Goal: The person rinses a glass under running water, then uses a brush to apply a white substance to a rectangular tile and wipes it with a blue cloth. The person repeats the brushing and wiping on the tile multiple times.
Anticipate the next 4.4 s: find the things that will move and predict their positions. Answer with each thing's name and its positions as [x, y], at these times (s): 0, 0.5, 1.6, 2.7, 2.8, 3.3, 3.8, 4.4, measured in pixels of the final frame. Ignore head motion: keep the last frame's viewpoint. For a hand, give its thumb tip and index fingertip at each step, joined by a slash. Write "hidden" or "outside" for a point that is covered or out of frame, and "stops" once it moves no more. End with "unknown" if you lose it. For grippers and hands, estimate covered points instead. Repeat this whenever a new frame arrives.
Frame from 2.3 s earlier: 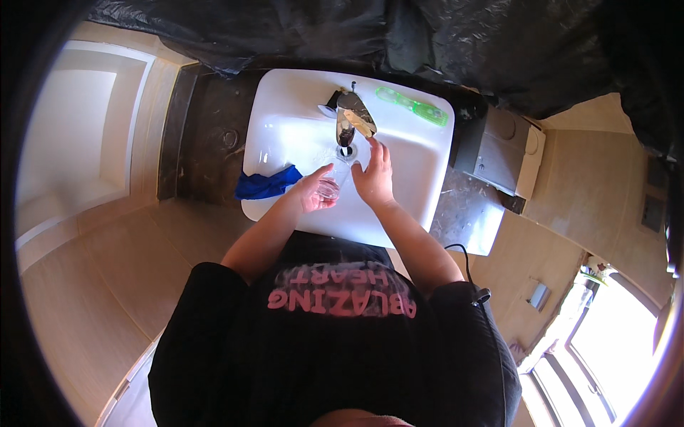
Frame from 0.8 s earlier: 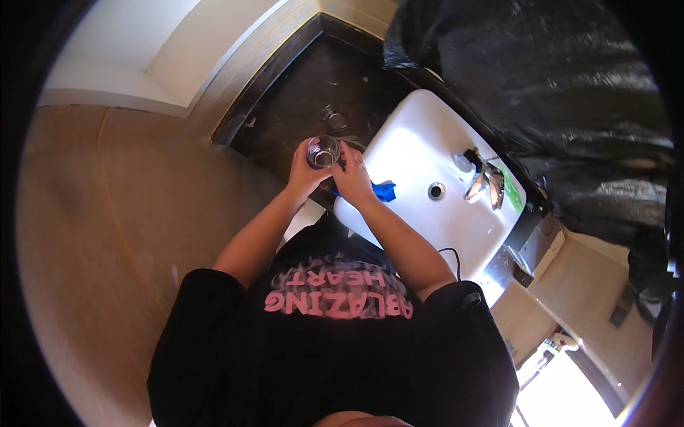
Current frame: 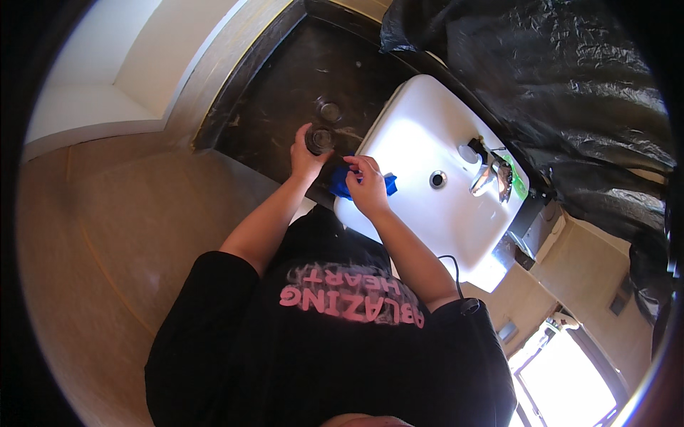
blue cloth: [353, 183] [362, 184] [467, 245] [478, 244] [477, 245] [475, 249] [482, 263] [481, 265]
black toothbrush: hidden hidden hidden hidden hidden [479, 215] [488, 237] [500, 261]
left hand: [332, 151]/[309, 125] [348, 178]/[344, 164] [468, 228]/[459, 222] [480, 247]/[490, 238] [479, 248]/[488, 241] [478, 252]/[484, 246] [481, 254]/[481, 251] [517, 224]/[510, 208]
right hand: [351, 174]/[347, 160] [363, 192]/[364, 179] [477, 242]/[476, 236] [480, 219]/[478, 217] [480, 217]/[479, 216] [475, 226]/[475, 225] [488, 250]/[488, 245] [522, 250]/[515, 250]

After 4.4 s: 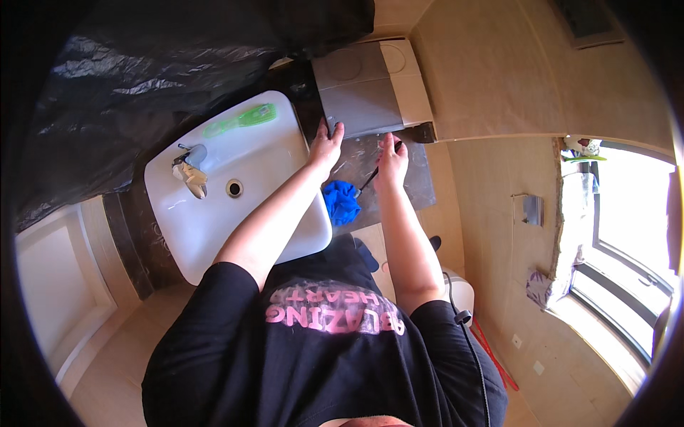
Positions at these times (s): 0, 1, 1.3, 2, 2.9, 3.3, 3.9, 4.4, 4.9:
black toothbrush: [375, 173] [385, 171] [386, 203] hidden [464, 252] [386, 312] [216, 311] [209, 309] [215, 281]
gray and beige drawer box: [370, 89] [369, 102] [374, 134] [375, 140] [351, 208] [266, 269] [192, 260] [167, 301] [183, 293]
left hand: [340, 123]/[328, 116] [338, 148]/[330, 138] [339, 180]/[331, 170] [343, 171]/[325, 163] [300, 235]/[290, 221] [250, 275]/[243, 268] [228, 296]/[229, 287] [185, 310]/[172, 301] [192, 306]/[159, 294]
right hand: [390, 133]/[385, 141] [393, 137]/[392, 145] [393, 173]/[391, 181] [419, 170]/[426, 170] [406, 183]/[435, 187] [275, 254]/[309, 255] [186, 313]/[176, 307] [193, 325]/[186, 322] [199, 292]/[199, 251]

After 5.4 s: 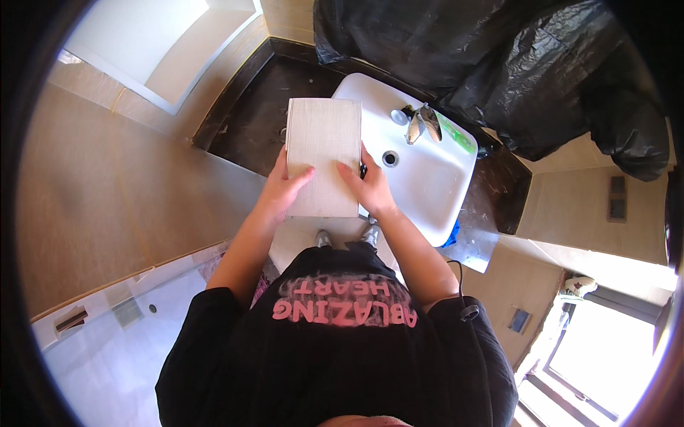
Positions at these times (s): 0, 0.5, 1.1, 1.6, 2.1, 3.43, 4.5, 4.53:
clear drinking glass: [286, 134] [286, 134] [286, 134] [286, 134] [285, 134] hidden [480, 175] [480, 174]
black toothbrush: [363, 173] [366, 163] [291, 156] [267, 181] hidden hidden [488, 184] [490, 182]
left hand: [315, 169]/[303, 145] [312, 165]/[293, 142] [264, 164]/[272, 157] [262, 188]/[267, 183] [291, 149]/[286, 138] [342, 249]/[346, 236] [481, 186]/[477, 162] [481, 185]/[477, 161]
right hand: [341, 168]/[362, 143] [342, 155]/[355, 135] [262, 212]/[245, 205] [250, 222]/[238, 211] [272, 195]/[268, 181] [339, 251]/[333, 247] [506, 185]/[504, 173] [510, 181]/[507, 171]

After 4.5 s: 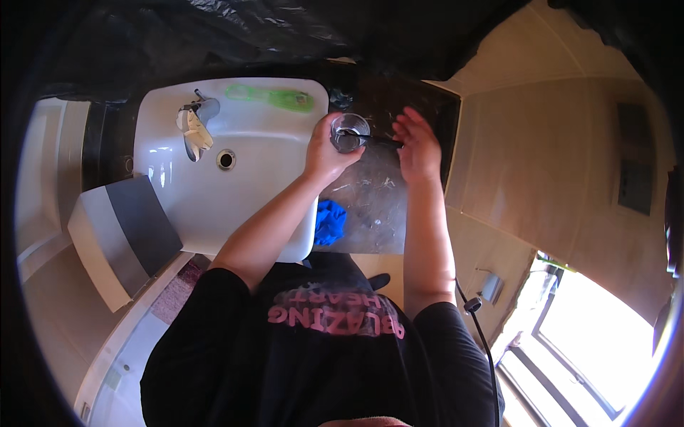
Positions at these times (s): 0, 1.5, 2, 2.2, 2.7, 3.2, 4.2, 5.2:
clear drinking glass: [349, 132] [346, 106] [313, 164] [250, 184] [217, 164] [215, 167] [215, 226] [163, 263]
black toothbrush: [373, 138] [348, 105] [329, 135] [264, 157] [226, 147] [225, 152] [229, 204] [170, 251]
left hand: [359, 148]/[339, 116] [361, 118]/[335, 94] [332, 179]/[301, 146] [275, 193]/[244, 170] [236, 169]/[210, 154] [235, 171]/[211, 157] [237, 238]/[215, 196] [197, 270]/[163, 221]
right hand: [405, 129]/[402, 111] [367, 119]/[357, 93] [358, 148]/[344, 142] [298, 147]/[287, 144] [219, 126]/[226, 141] [213, 124]/[222, 140] [229, 217]/[224, 211] [159, 254]/[164, 243]

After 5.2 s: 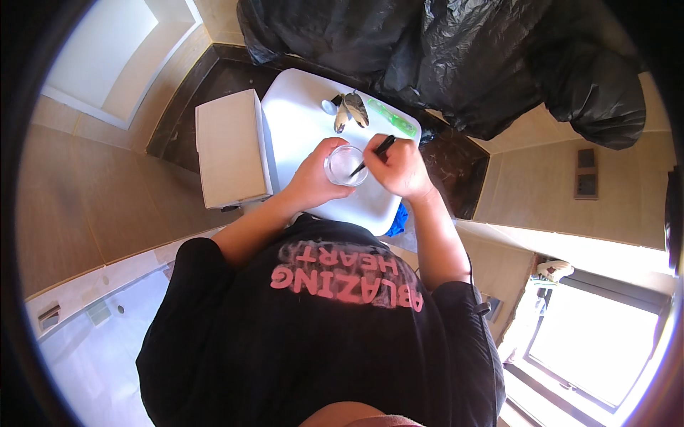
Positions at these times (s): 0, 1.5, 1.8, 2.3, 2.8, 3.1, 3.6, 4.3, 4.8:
clear drinking glass: [346, 167] [265, 147] [250, 157] [272, 157] [290, 150] [288, 145] [289, 144] [253, 137] [226, 166]
black toothbrush: [373, 156] [298, 131] [265, 136] [294, 151] [316, 141] [320, 145] [317, 135] [306, 142] [267, 127]
left hand: [351, 191]/[346, 145] [276, 174]/[263, 124] [257, 188]/[253, 137] [271, 191]/[284, 138] [286, 181]/[302, 126] [287, 175]/[300, 121] [287, 173]/[298, 118] [260, 164]/[254, 113] [240, 186]/[218, 142]
right hand: [362, 154]/[363, 152] [280, 137]/[290, 140] [256, 129]/[264, 134] [287, 148]/[291, 154] [311, 143]/[313, 146] [310, 140]/[312, 139] [312, 140]/[311, 138] [313, 149]/[311, 141] [290, 141]/[279, 131]

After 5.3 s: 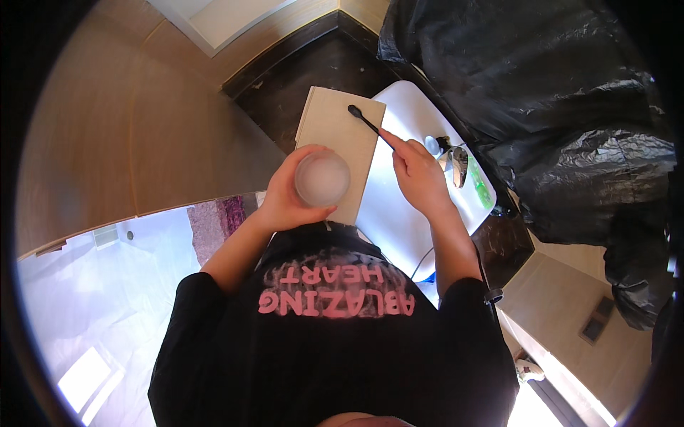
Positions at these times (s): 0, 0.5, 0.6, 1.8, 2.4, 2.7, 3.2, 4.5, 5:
clear drinking glass: [322, 179] [317, 180] [314, 181] [315, 188] [316, 187] [311, 182] [316, 182] [303, 176] [295, 172]
black toothbrush: [375, 129] [348, 150] [365, 126] [340, 104] [349, 105] [345, 49] [405, 136] [380, 160] [395, 120]
left hand: [332, 208]/[321, 149] [323, 212]/[323, 152] [320, 212]/[319, 153] [319, 219]/[324, 161] [319, 217]/[323, 159] [316, 215]/[320, 155] [320, 212]/[324, 155] [309, 208]/[312, 152] [302, 203]/[305, 147]
right hand: [394, 157]/[385, 140] [376, 164]/[363, 149] [386, 150]/[375, 133] [373, 129]/[347, 113] [374, 132]/[354, 116] [370, 64]/[357, 54] [429, 150]/[414, 139] [411, 163]/[388, 147] [412, 147]/[395, 130]

